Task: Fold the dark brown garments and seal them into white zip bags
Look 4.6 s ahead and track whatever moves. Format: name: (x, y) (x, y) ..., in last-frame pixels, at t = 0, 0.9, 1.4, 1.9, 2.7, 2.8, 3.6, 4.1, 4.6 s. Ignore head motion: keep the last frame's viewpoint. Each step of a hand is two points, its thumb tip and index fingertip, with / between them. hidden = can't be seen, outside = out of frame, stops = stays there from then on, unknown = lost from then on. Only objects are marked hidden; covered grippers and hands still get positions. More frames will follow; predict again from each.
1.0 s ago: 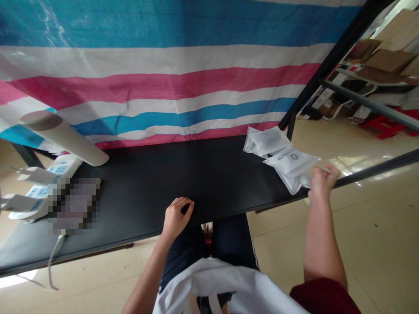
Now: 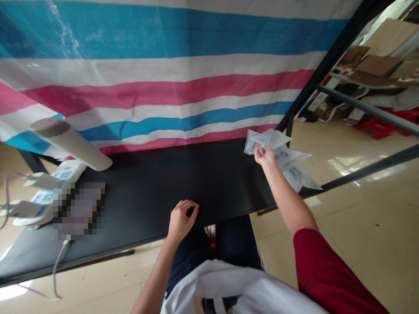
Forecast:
frosted white zip bag: (272, 140) (263, 135) (207, 172) (199, 181) (197, 185) (198, 189) (197, 188) (199, 189) (202, 187)
dark brown garment: hidden hidden hidden hidden hidden hidden hidden (199, 189) (223, 185)
left hand: (198, 206)/(199, 208) (198, 206)/(199, 209) (196, 211)/(197, 213) (208, 206)/(212, 202) (214, 208)/(218, 208) (217, 212)/(221, 212) (202, 199)/(191, 180) (206, 203)/(193, 182) (212, 200)/(205, 182)
right hand: (269, 146)/(264, 145) (264, 134)/(265, 135) (217, 180)/(218, 181) (210, 198)/(210, 205) (212, 190)/(213, 198) (210, 183)/(212, 189) (208, 180)/(207, 182) (201, 185)/(203, 184) (225, 180)/(222, 179)

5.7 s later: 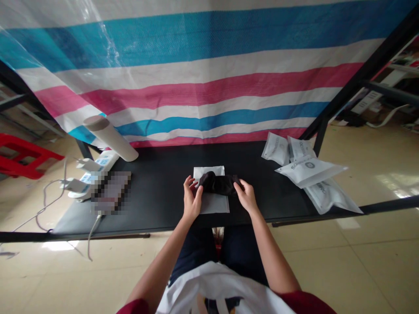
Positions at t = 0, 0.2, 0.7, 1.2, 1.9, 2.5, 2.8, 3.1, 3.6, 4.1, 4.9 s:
dark brown garment: (219, 184) (218, 185) (217, 187) (215, 180) (215, 180) (206, 182) stops
left hand: (201, 187)/(192, 176) (210, 192)/(193, 176) (194, 190)/(191, 184) (195, 189)/(196, 181) (212, 199)/(207, 192) (189, 197)/(184, 193) (200, 203)/(189, 184) (197, 205)/(188, 183) (198, 207)/(187, 184) (194, 199)/(186, 184) (192, 197)/(185, 184)
right hand: (234, 183)/(232, 182) (236, 182)/(232, 182) (245, 179)/(239, 184) (237, 181)/(234, 176) (239, 179)/(235, 185) (231, 189)/(231, 183) (231, 197)/(233, 182) (233, 205)/(237, 183) (236, 201)/(238, 185) (238, 199)/(239, 187) (239, 202)/(240, 190)

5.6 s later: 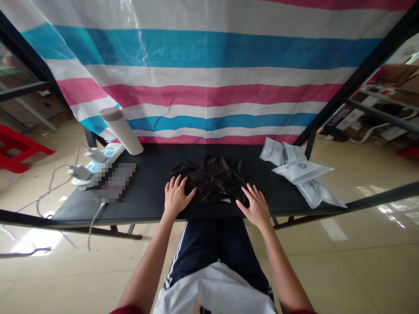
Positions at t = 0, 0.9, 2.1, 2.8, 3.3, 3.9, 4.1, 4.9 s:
left hand: (194, 189)/(187, 177) (193, 187)/(186, 178) (191, 188)/(184, 179) (177, 183)/(168, 178) (178, 185)/(177, 183) (165, 185)/(168, 184) (171, 184)/(167, 179) (228, 188)/(220, 174)

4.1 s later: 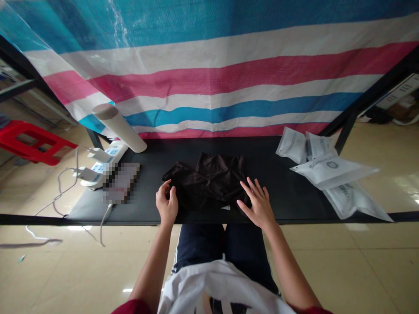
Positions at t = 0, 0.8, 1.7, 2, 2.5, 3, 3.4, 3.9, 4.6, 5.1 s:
dark brown garment: (208, 181) (221, 175) (221, 183) (222, 192) (224, 184) (221, 183) (221, 184) (220, 184) (223, 189) (224, 194)
left hand: (173, 188)/(170, 181) (236, 194)/(228, 176) (203, 217)/(210, 201) (202, 229)/(210, 213) (201, 189)/(202, 188) (204, 184)/(195, 177) (202, 184)/(197, 181) (201, 188)/(198, 178) (194, 193)/(199, 193) (197, 199)/(200, 199)
right hand: (240, 201)/(242, 182) (236, 203)/(238, 186) (240, 225)/(236, 199) (257, 222)/(241, 211) (248, 192)/(248, 196) (242, 185)/(248, 173) (243, 186)/(246, 186) (244, 185)/(246, 185) (248, 185)/(245, 186) (253, 187)/(250, 191)

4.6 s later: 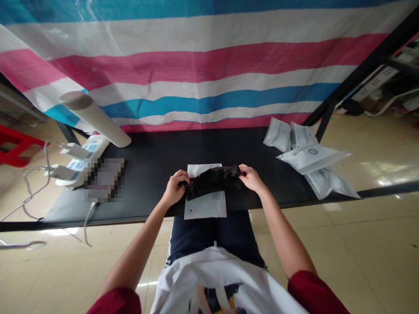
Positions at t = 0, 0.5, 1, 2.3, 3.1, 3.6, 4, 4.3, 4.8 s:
frosted white zip bag: (206, 200) (206, 200) (206, 200) (206, 200) (206, 200) (206, 200) (206, 200) (206, 200) (206, 175)
dark brown garment: (213, 181) (215, 185) (214, 182) (212, 182) (211, 176) (213, 177) (213, 173) (212, 172) (214, 169)
left hand: (184, 185)/(189, 185) (187, 191)/(190, 191) (190, 186)/(193, 191) (220, 224)/(223, 205) (209, 186)/(205, 175) (210, 198)/(216, 187) (210, 172)/(210, 166) (208, 165)/(204, 161) (212, 180)/(209, 182)
right hand: (238, 174)/(235, 176) (242, 177)/(240, 180) (240, 172)/(238, 174) (205, 163)/(206, 161) (207, 164)/(207, 162) (208, 163)/(207, 162) (210, 155)/(207, 163) (207, 162)/(206, 164) (214, 169)/(213, 159)

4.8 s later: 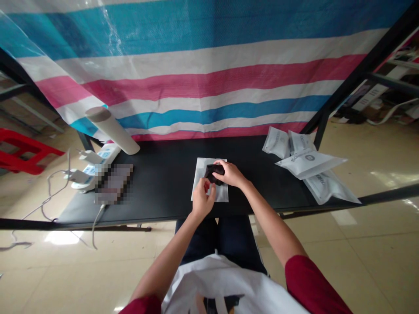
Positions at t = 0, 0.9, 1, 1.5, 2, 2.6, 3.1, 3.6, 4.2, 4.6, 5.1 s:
frosted white zip bag: (207, 180) (204, 169) (203, 166) (202, 171) (205, 173) (205, 186) (205, 187) (206, 184) (159, 153) (153, 150) (153, 150)
dark brown garment: (215, 174) (228, 178) (224, 181) (216, 179) (211, 177) hidden hidden hidden hidden hidden hidden
left hand: (213, 184)/(210, 186) (213, 183)/(213, 184) (211, 179)/(212, 181) (220, 184)/(221, 186) (223, 189)/(224, 193) (210, 158)/(210, 156) (216, 162)/(216, 163) (218, 162)/(217, 158) (173, 168)/(169, 157) (175, 167)/(167, 159) (174, 169)/(167, 161)
right hand: (215, 174)/(214, 165) (234, 174)/(229, 175) (228, 178)/(225, 180) (221, 168)/(219, 172) (214, 177)/(219, 184) (220, 167)/(219, 171) (216, 175)/(217, 182) (221, 196)/(221, 201) (239, 190)/(238, 190) (240, 191)/(237, 192) (265, 187)/(265, 184)

